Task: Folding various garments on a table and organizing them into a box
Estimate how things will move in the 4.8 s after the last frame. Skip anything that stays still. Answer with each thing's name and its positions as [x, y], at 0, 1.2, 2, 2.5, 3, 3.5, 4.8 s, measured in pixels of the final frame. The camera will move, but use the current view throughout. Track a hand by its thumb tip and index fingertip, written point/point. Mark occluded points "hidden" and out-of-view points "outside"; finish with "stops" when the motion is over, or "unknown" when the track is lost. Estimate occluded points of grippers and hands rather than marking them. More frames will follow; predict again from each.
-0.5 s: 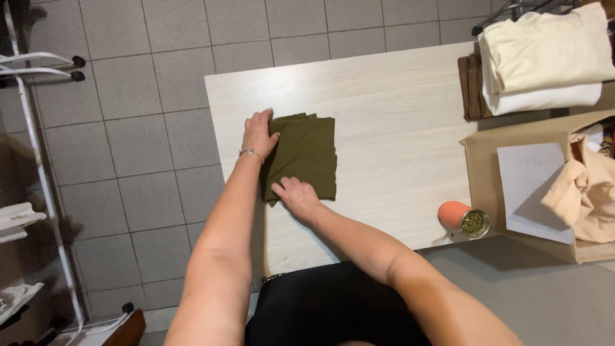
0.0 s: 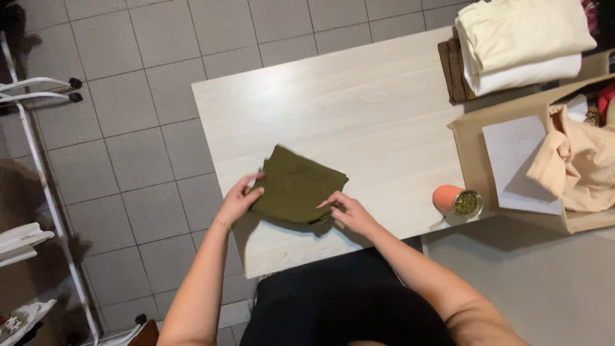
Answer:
olive green top: [299, 187] [311, 182] [308, 176] [307, 177] [310, 175] [311, 174] [307, 180]
left hand: [262, 186]/[259, 174] [272, 178]/[267, 171] [263, 168]/[250, 158] [279, 215]/[280, 203] [282, 211]/[280, 206] [283, 218]/[283, 214] [280, 183]/[259, 182]
right hand: [330, 208]/[326, 200] [338, 152]/[334, 141] [344, 151]/[351, 133] [346, 197]/[352, 183] [290, 202]/[283, 197] [278, 189]/[283, 185] [340, 180]/[354, 173]

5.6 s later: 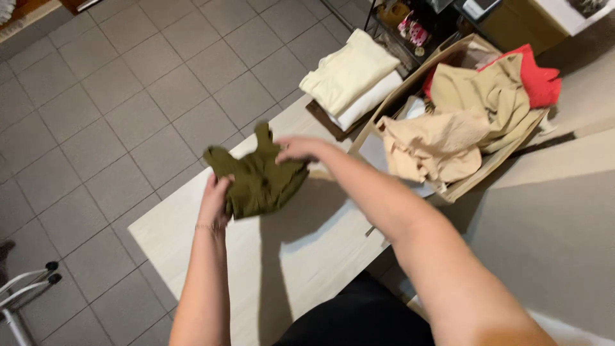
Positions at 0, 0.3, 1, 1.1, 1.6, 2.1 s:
olive green top: [258, 179] [308, 48] [346, 66] [346, 66] [360, 45] [376, 52]
left hand: [239, 174]/[231, 165] [277, 64]/[270, 60] [335, 92]/[321, 107] [334, 91]/[322, 106] [350, 73]/[328, 80] [377, 77]/[387, 49]
right hand: [272, 162]/[275, 144] [336, 24]/[345, 10] [372, 54]/[394, 52] [372, 55]/[394, 51] [391, 31]/[399, 26] [406, 49]/[407, 28]

